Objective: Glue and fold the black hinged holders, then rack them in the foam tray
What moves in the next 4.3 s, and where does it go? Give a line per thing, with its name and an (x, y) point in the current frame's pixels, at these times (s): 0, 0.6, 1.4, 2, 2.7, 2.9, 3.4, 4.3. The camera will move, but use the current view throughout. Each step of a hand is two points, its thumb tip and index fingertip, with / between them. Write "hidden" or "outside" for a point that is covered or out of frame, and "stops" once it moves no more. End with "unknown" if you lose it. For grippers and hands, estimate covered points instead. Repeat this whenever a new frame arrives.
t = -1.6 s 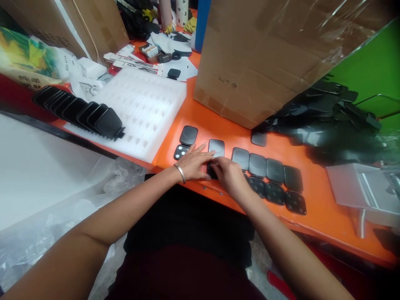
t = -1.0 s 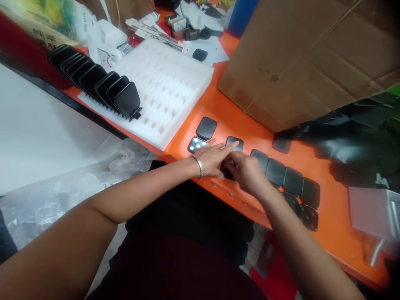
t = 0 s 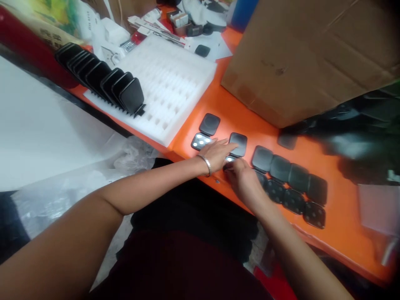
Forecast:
thin silver rod: (243, 167) (257, 169) (240, 172) (243, 171) (237, 166) (248, 173) (245, 160) (262, 155)
left hand: (228, 158)/(238, 148) (229, 164)/(238, 147) (227, 166)/(242, 155) (227, 169)/(242, 156) (228, 176)/(243, 155) (228, 176)/(242, 154) (236, 179)/(238, 169) (241, 178)/(240, 164)
right hand: (230, 171)/(229, 170) (248, 172)/(248, 171) (242, 174)/(237, 172) (240, 170)/(239, 170) (234, 171)/(231, 171) (240, 175)/(240, 174) (242, 161)/(240, 160) (254, 153)/(256, 154)

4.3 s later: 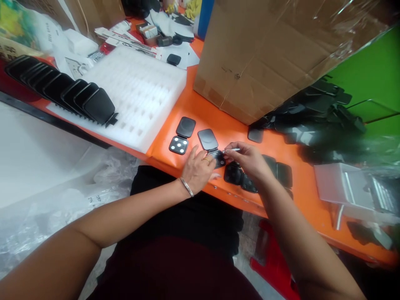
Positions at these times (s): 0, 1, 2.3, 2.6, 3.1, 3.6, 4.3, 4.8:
thin silver rod: (232, 150) (221, 158) (218, 165) (236, 156) (230, 155) (225, 155) (269, 188) (290, 202)
black hinged holder: (212, 149) (212, 147) (216, 151) (215, 151) (218, 148) (217, 148) (208, 145) (202, 143)
left hand: (218, 174)/(216, 161) (211, 164)/(212, 162) (209, 163)/(212, 161) (207, 163)/(216, 161) (216, 173)/(218, 164) (213, 170)/(219, 164) (212, 173)/(217, 160) (283, 279)/(279, 264)
right hand: (224, 150)/(227, 150) (220, 163)/(218, 163) (215, 169)/(215, 167) (232, 156)/(231, 155) (224, 156)/(220, 159) (222, 158)/(218, 159) (275, 188)/(267, 186) (277, 193)/(277, 194)

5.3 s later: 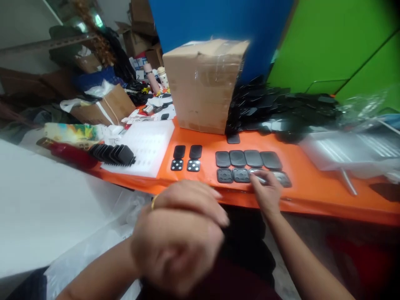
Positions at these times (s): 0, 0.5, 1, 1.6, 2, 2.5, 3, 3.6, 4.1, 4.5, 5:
thin silver rod: (260, 178) (261, 177) (258, 177) (258, 177) (257, 176) (257, 175) (256, 172) (222, 176) stops
right hand: (252, 173)/(254, 174) (252, 172)/(253, 173) (250, 173)/(253, 173) (250, 172)/(252, 173) (249, 172)/(251, 174) (249, 171)/(252, 172) (248, 169)/(252, 170) (220, 175)/(218, 176) stops

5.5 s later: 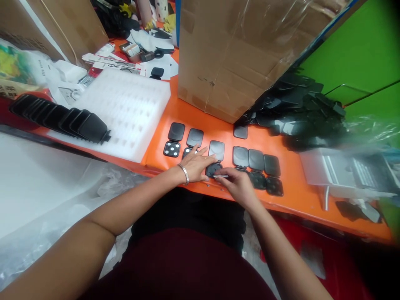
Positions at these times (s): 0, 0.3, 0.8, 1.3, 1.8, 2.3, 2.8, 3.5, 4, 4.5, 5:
thin silver rod: (221, 176) (218, 175) (213, 173) (228, 165) (223, 168) (218, 170) (212, 173) (211, 173) (221, 179) (220, 169) (221, 174)
left hand: (209, 180)/(219, 161) (210, 181)/(219, 156) (210, 183)/(219, 156) (211, 182)/(219, 160) (210, 181)/(219, 161) (211, 179)/(219, 159) (207, 182)/(219, 160) (212, 160)/(220, 155) (212, 163)/(221, 155) (211, 163)/(220, 155) (215, 164)/(221, 156)
right hand: (218, 176)/(216, 175) (210, 173)/(207, 177) (212, 175)/(209, 173) (223, 169)/(222, 167) (216, 170)/(212, 168) (218, 171)/(214, 172) (210, 174)/(210, 175) (212, 174)/(208, 173) (217, 182)/(219, 179) (218, 169)/(216, 169) (217, 169)/(213, 171)

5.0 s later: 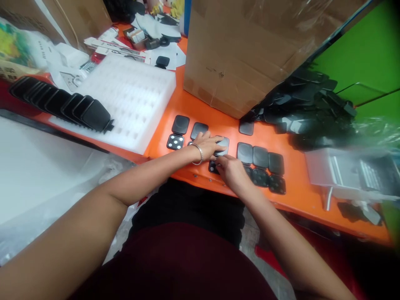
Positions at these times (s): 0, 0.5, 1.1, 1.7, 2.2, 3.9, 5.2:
thin silver rod: (225, 169) (226, 175) (226, 172) (226, 169) (221, 162) (215, 158) (217, 159)
right hand: (220, 164)/(216, 166) (221, 177)/(220, 175) (225, 162)/(220, 164) (224, 171)/(223, 170) (216, 163)/(217, 163) (213, 160)/(212, 156) (215, 161)/(211, 161)

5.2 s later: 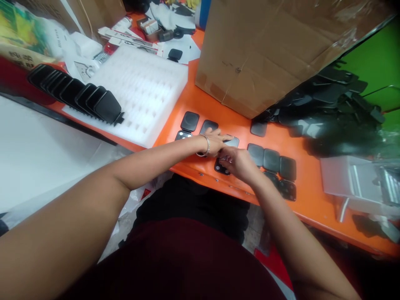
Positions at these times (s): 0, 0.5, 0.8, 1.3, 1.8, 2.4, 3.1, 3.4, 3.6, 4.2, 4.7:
thin silver rod: (226, 159) (225, 164) (223, 168) (222, 189) (258, 191) (280, 198) (255, 181) (244, 175) (243, 175) (247, 178) (256, 176)
black hinged holder: (227, 154) (226, 155) (227, 156) (227, 156) (225, 154) (221, 144) stops
black hinged holder: (254, 163) (254, 163) (254, 163) (254, 163) (254, 163) (254, 163) (242, 162) stops
left hand: (217, 156)/(229, 155) (216, 158)/(235, 151) (218, 157)/(233, 154) (218, 158)/(233, 153) (232, 180)/(236, 161) (239, 179)/(241, 163) (233, 179)/(245, 161) stops
right hand: (223, 162)/(219, 161) (219, 166)/(221, 165) (220, 168)/(217, 169) (218, 190)/(218, 189) (255, 190)/(256, 188) (277, 196)/(279, 193) (254, 181)/(252, 178) (244, 177)/(238, 177) (245, 177)/(239, 177) (245, 179)/(242, 179) (250, 178)/(249, 178)

